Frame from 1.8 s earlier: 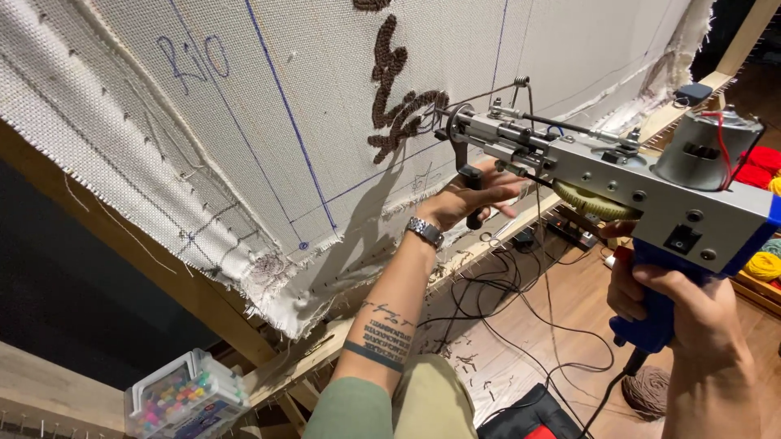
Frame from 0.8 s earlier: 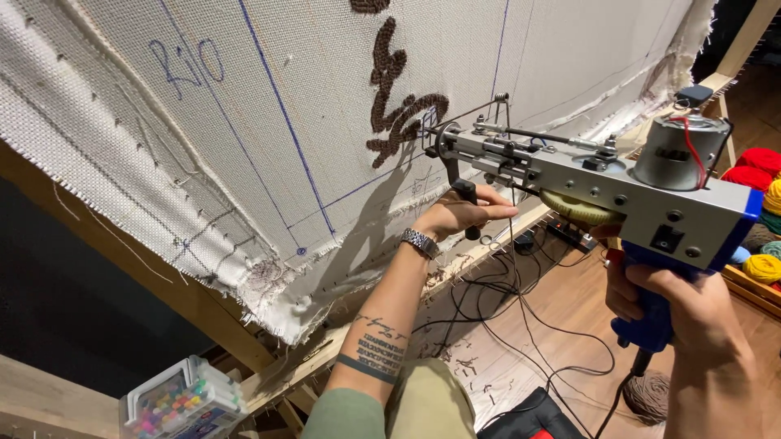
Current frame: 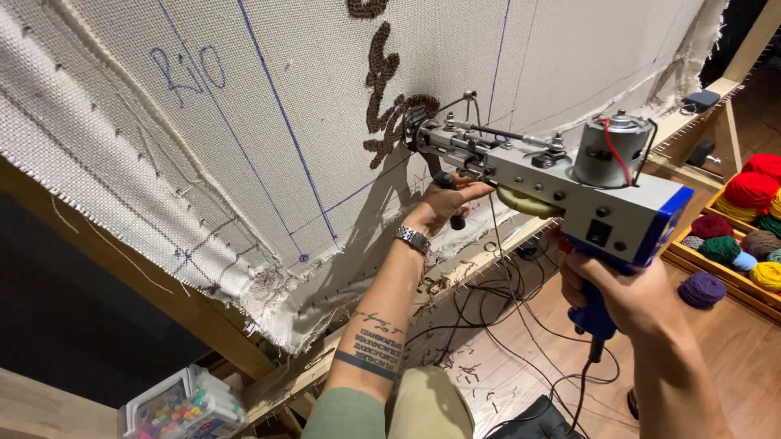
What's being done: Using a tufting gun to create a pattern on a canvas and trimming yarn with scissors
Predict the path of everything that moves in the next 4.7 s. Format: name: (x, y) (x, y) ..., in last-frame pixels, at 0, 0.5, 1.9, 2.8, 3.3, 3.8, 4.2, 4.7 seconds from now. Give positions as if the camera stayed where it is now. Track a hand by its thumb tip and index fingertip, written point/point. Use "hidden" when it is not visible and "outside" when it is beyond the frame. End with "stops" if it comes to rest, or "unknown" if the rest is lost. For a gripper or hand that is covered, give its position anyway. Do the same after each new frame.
silver and blue tufting gun: (567, 195) (555, 188) (666, 211) (655, 219) (641, 213) (625, 207) (577, 198) (553, 199)
left hand: (489, 189)/(490, 189) (484, 178)/(481, 175) (424, 137)/(437, 129) (483, 193)/(500, 179) (523, 206)/(527, 200) (518, 206)/(519, 197) (496, 188)/(492, 182) (478, 184)/(474, 178)
right hand: (568, 252)/(557, 243) (563, 238)/(553, 239) (682, 293)/(645, 254) (674, 298)/(653, 269) (663, 293)/(633, 257) (650, 286)/(621, 252) (586, 261)/(576, 245) (550, 250)/(547, 238)

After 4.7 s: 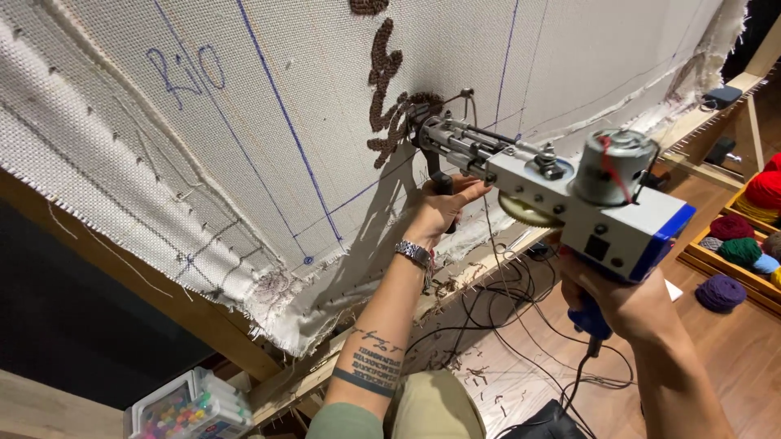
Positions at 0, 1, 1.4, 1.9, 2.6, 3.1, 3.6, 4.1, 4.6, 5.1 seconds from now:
silver and blue tufting gun: (564, 205) (590, 197) (659, 218) (702, 234) (639, 219) (620, 206) (572, 206) (569, 191) (564, 201) (564, 193)
left hand: (485, 187)/(481, 181) (490, 185)/(490, 175) (527, 207)/(530, 201) (555, 215)/(563, 213) (528, 224)/(527, 228) (524, 210)/(524, 210) (485, 186)/(486, 187) (481, 180)/(472, 184) (478, 184)/(473, 187) (481, 175)/(479, 178)
right hand: (561, 260)/(558, 246) (587, 259)/(577, 251) (672, 299)/(646, 278) (712, 319)/(668, 282) (661, 300)/(629, 263) (635, 280)/(603, 250) (566, 258)/(563, 253) (563, 248)/(558, 243) (558, 250)/(550, 241) (561, 249)/(551, 241)

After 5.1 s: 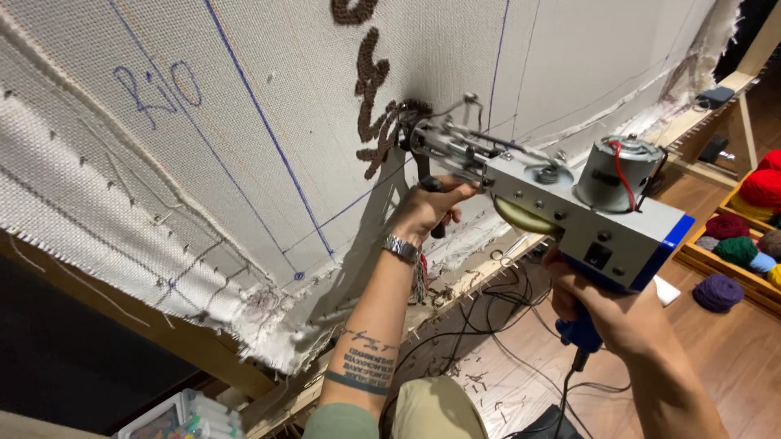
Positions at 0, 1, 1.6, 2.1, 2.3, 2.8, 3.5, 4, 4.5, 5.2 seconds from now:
silver and blue tufting gun: (561, 210) (689, 242) (660, 242) (648, 231) (628, 220) (575, 205) (608, 210) (694, 230) (713, 240) (657, 232)
left hand: (475, 189)/(473, 191) (536, 218)/(549, 215) (533, 238)/(543, 231) (525, 233)/(534, 222) (517, 219)/(526, 212) (481, 190)/(480, 191) (496, 199)/(501, 195) (537, 203)/(548, 204) (551, 196)/(559, 205) (527, 213)/(513, 227)
right hand: (560, 272)/(548, 262) (691, 318)/(673, 301) (669, 322)/(644, 303) (652, 307)/(629, 290) (629, 294)/(613, 284) (575, 269)/(570, 270) (605, 281)/(617, 284) (703, 316)/(662, 285) (712, 334)/(668, 296) (676, 317)/(646, 299)

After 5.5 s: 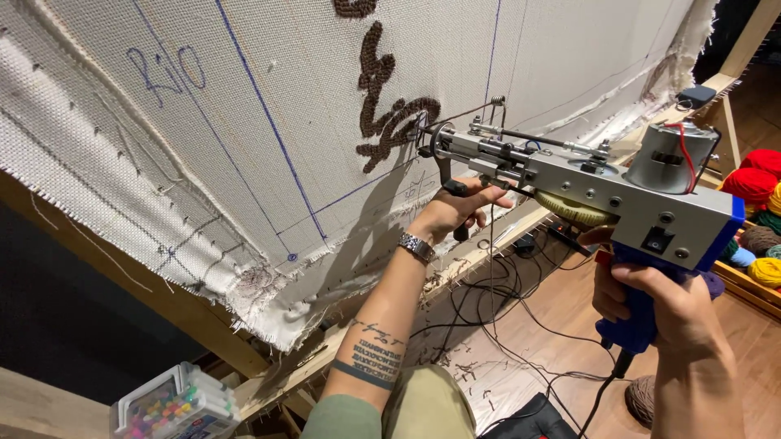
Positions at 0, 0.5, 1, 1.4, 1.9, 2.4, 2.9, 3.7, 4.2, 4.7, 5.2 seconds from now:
silver and blue tufting gun: (608, 200) (563, 187) (535, 184) (535, 183) (619, 210) (648, 228) (564, 263) (557, 305) (569, 316) (575, 312) (534, 323)
left hand: (499, 189)/(486, 202) (478, 178)/(481, 185) (455, 171)/(454, 182) (459, 163)/(465, 168) (503, 192)/(499, 202) (522, 205)/(523, 217) (496, 274)/(499, 268) (539, 308)/(533, 311) (553, 319)/(545, 315) (557, 309)/(545, 296) (405, 298)/(403, 293)
right hand: (617, 269)/(593, 252) (565, 248)/(545, 227) (535, 241)/(525, 233) (540, 237)/(538, 233) (628, 280)/(609, 262) (697, 284)/(638, 267) (635, 285)/(619, 279) (631, 338)/(632, 349) (619, 328)/(618, 334) (598, 296)/(597, 300) (458, 274)/(456, 273)

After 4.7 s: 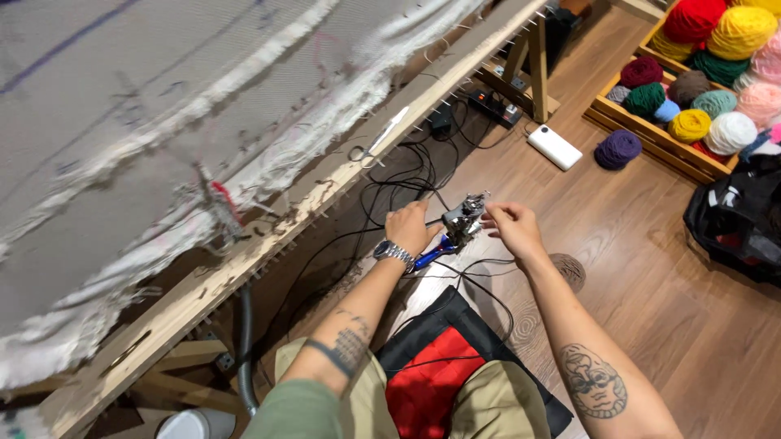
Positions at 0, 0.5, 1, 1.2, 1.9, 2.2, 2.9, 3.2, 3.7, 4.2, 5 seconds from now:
silver and blue tufting gun: (456, 229) (365, 294) stops
silver metal scissors: (376, 139) (376, 139) (376, 139) (381, 144) outside outside outside outside outside outside outside
left hand: (438, 226)/(426, 209) (176, 285)/(176, 274) (137, 330)/(145, 324) (154, 312)/(160, 306) outside outside outside outside outside outside outside
right hand: (485, 204)/(487, 206) (268, 225)/(268, 222) (364, 154)/(356, 148) (364, 157)/(365, 154) outside outside outside outside outside outside outside

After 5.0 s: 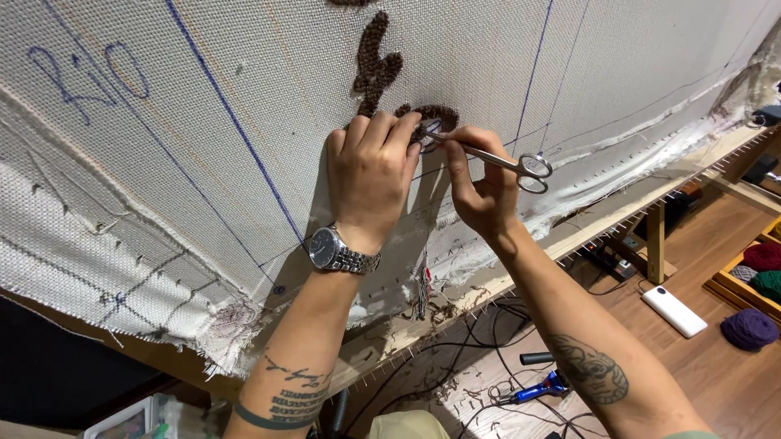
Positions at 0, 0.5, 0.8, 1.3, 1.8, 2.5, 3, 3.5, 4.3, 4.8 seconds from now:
silver metal scissors: (495, 160) (477, 161) (492, 161) (494, 162) (484, 160) (472, 160) (486, 158) stops
right hand: (449, 143)/(446, 138) (434, 140)/(431, 134) (446, 141)/(443, 136) (447, 142)/(445, 137) (434, 141)/(431, 136) stops

